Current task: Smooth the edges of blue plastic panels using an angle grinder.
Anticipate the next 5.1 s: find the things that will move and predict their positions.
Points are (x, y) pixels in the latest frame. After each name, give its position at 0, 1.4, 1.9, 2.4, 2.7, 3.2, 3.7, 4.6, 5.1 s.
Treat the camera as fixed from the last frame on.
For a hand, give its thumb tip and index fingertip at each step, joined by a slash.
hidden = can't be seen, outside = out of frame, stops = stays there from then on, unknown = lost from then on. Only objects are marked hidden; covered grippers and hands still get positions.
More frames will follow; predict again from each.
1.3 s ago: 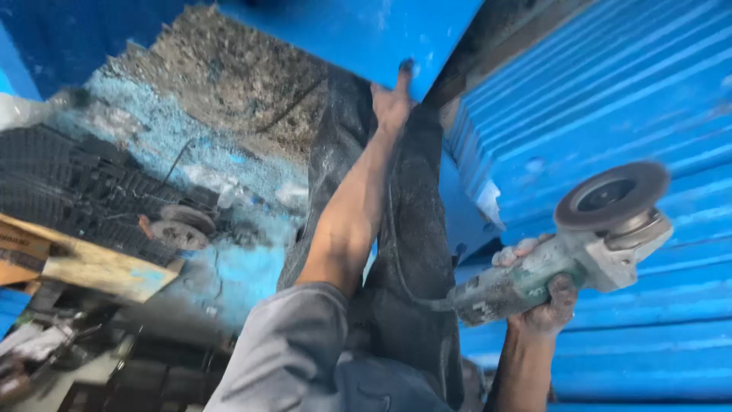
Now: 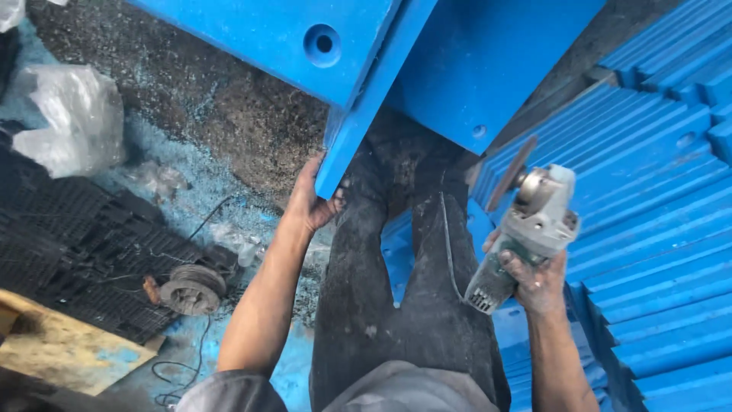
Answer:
angle grinder with green disc: (526, 229) (420, 223) (421, 210) (450, 183) (514, 59) outside outside (544, 120) (675, 193)
blue plastic panel: (372, 92) (400, 100) (400, 99) (398, 75) (390, 77) (396, 52) (384, 34) (408, 20) (473, 46)
left hand: (318, 150)/(340, 159) (360, 115)/(380, 129) (362, 115)/(379, 131) (360, 115)/(379, 124) (355, 131)/(372, 140) (345, 137)/(363, 141) (338, 142)/(357, 148) (350, 102)/(370, 101) (402, 126)/(407, 127)
right hand: (500, 256)/(517, 216) (422, 262)/(443, 217) (428, 252)/(444, 202) (454, 231)/(478, 175) (487, 129)/(537, 71) (568, 8)/outside outside (528, 171)/(550, 125) (637, 207)/(660, 189)

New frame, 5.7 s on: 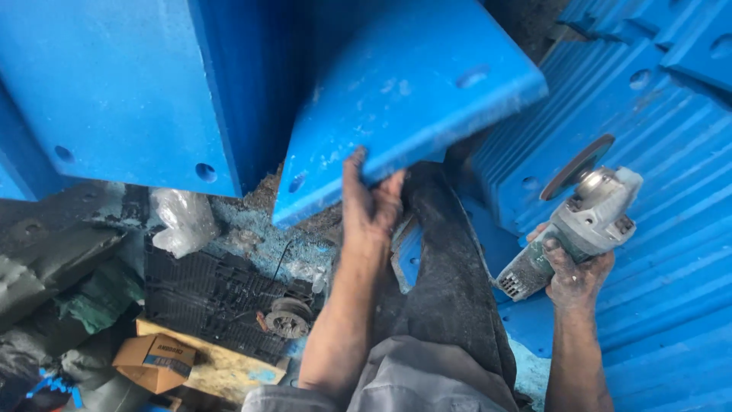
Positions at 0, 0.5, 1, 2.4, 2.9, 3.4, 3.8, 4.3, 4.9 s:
angle grinder with green disc: (578, 227) (594, 242) (545, 226) (401, 256) (404, 230) (431, 149) (418, 167) (463, 81) (452, 56)
blue plastic panel: (400, 103) (375, 66) (390, 66) (390, 130) (389, 133) (386, 119) (388, 99) (398, 83) (401, 86)
left hand: (362, 149)/(371, 148) (304, 145)/(253, 105) (367, 147)/(349, 122) (392, 157)/(372, 128) (399, 173)/(368, 135) (391, 164)/(371, 139) (387, 165)/(365, 130) (378, 161)/(370, 139) (382, 162)/(372, 136)
right hand: (545, 244)/(562, 221) (569, 253)/(590, 229) (505, 249)/(537, 220) (412, 303)/(430, 241) (411, 281)/(427, 219) (425, 202)/(454, 143) (424, 211)/(437, 158) (467, 150)/(488, 81) (469, 110)/(499, 30)

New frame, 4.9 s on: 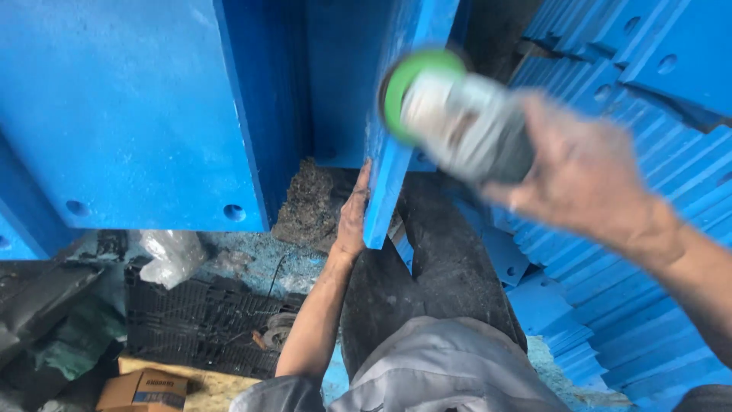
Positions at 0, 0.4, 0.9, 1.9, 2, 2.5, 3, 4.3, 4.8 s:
angle grinder with green disc: (463, 124) (502, 7) (568, 8) (511, 104) (556, 22) (574, 16) outside (463, 168) (493, 140)
blue plastic panel: (396, 120) (405, 101) (418, 86) (415, 86) (411, 89) (407, 91) (398, 86) (421, 74) (422, 66)
left hand: (379, 199)/(368, 176) (372, 192)/(369, 168) (373, 189)/(368, 178) (365, 189)/(363, 170) (369, 194)/(365, 178) (369, 191)/(360, 177) (369, 196)/(366, 189) (360, 183)/(363, 158) (364, 186)/(364, 173)
right hand: (483, 180)/(517, 101) (494, 98)/outside (549, 90)/outside (534, 147)/(561, 66) (549, 111)/(595, 22) (559, 98)/(633, 2) (590, 58)/outside (484, 217)/(501, 132) (511, 195)/(529, 120)

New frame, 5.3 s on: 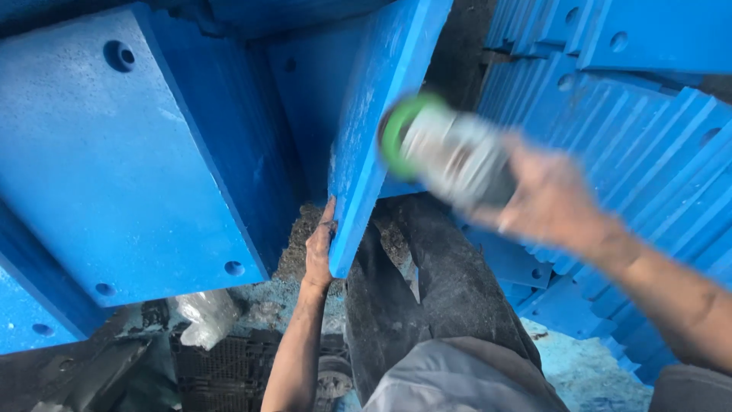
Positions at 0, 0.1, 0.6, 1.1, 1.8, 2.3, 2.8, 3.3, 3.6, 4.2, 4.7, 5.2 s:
angle grinder with green disc: (452, 157) (422, 232) (527, 239) (534, 255) (447, 230) (389, 209) (386, 177) (395, 133) (385, 154) (426, 117) (404, 175) (386, 174)
blue plastic panel: (375, 126) (380, 125) (362, 151) (394, 81) (342, 171) (337, 172) (326, 156) (324, 160) (323, 167) (335, 163) (337, 171) (329, 170)
left hand: (340, 233)/(333, 229) (337, 231)/(333, 217) (334, 236)/(330, 211) (393, 124)/(369, 90) (287, 265)/(273, 243) (294, 270)/(280, 254) (292, 271)/(277, 265) (295, 278)/(280, 264) (295, 277)/(280, 262) (297, 278)/(280, 258) (294, 274)/(282, 261) (290, 271)/(276, 261)
right hand: (462, 216)/(476, 137) (446, 278)/(443, 212) (511, 274)/(535, 229) (520, 284)/(530, 259) (443, 280)/(470, 233) (394, 252)/(419, 205) (400, 225)/(412, 160) (404, 184)/(429, 124) (402, 205)/(417, 139) (419, 172)/(457, 111) (405, 232)/(430, 174) (393, 231)/(417, 173)

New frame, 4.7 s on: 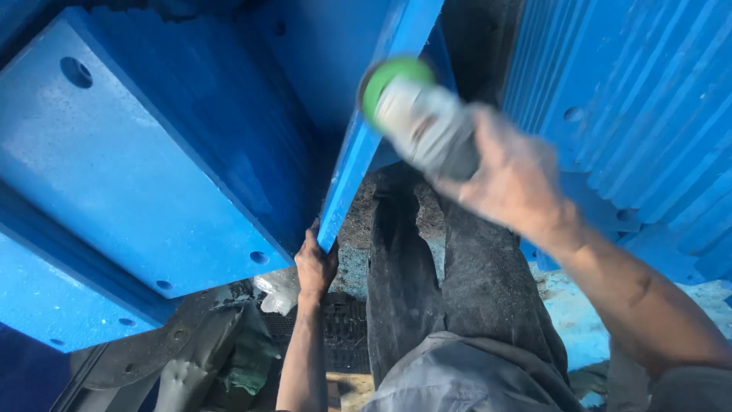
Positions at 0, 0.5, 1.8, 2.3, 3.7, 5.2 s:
angle grinder with green disc: (423, 124) (404, 125) (455, 94) (390, 188) (341, 237) (326, 215)
blue plastic panel: (366, 126) (357, 126) (356, 135) (339, 128) (356, 150) (341, 117)
left hand: (331, 236)/(319, 224) (327, 234)/(313, 224) (320, 243)/(306, 225) (322, 224)/(302, 201) (344, 190)/(329, 174) (324, 196)/(314, 182)
right hand: (429, 191)/(455, 118) (416, 189)/(441, 120) (443, 157)/(488, 93) (396, 242)/(421, 185) (355, 264)/(350, 230) (357, 244)/(341, 192)

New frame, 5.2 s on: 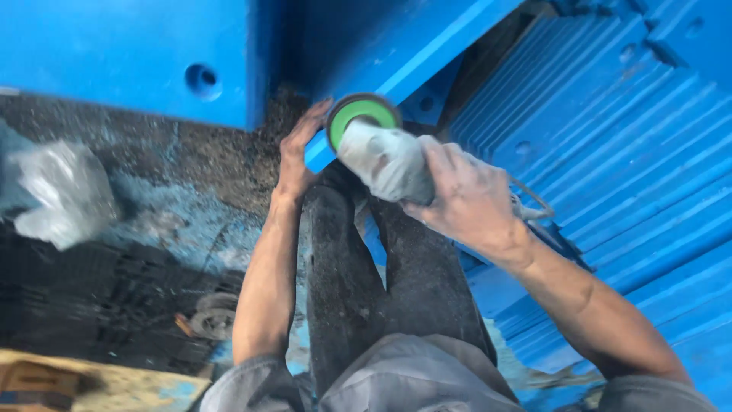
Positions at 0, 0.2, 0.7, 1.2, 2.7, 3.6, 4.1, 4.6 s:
angle grinder with green disc: (387, 158) (475, 82) (684, 59) (634, 118) (587, 67) outside (552, 20) (557, 124)
blue plastic panel: (400, 57) (383, 61) (405, 29) outside (402, 55) (379, 3) outside outside
left hand: (337, 142)/(333, 121) (335, 133)/(332, 117) (363, 158)/(346, 116) outside (359, 120)/(352, 102) (350, 126)/(334, 109) (344, 124)/(327, 97) outside
right hand: (407, 202)/(429, 135) (466, 140)/(512, 71) (640, 85)/(697, 34) (603, 142)/(630, 117) (565, 120)/(607, 73) (498, 38)/outside (530, 82)/(578, 17) (533, 149)/(560, 123)

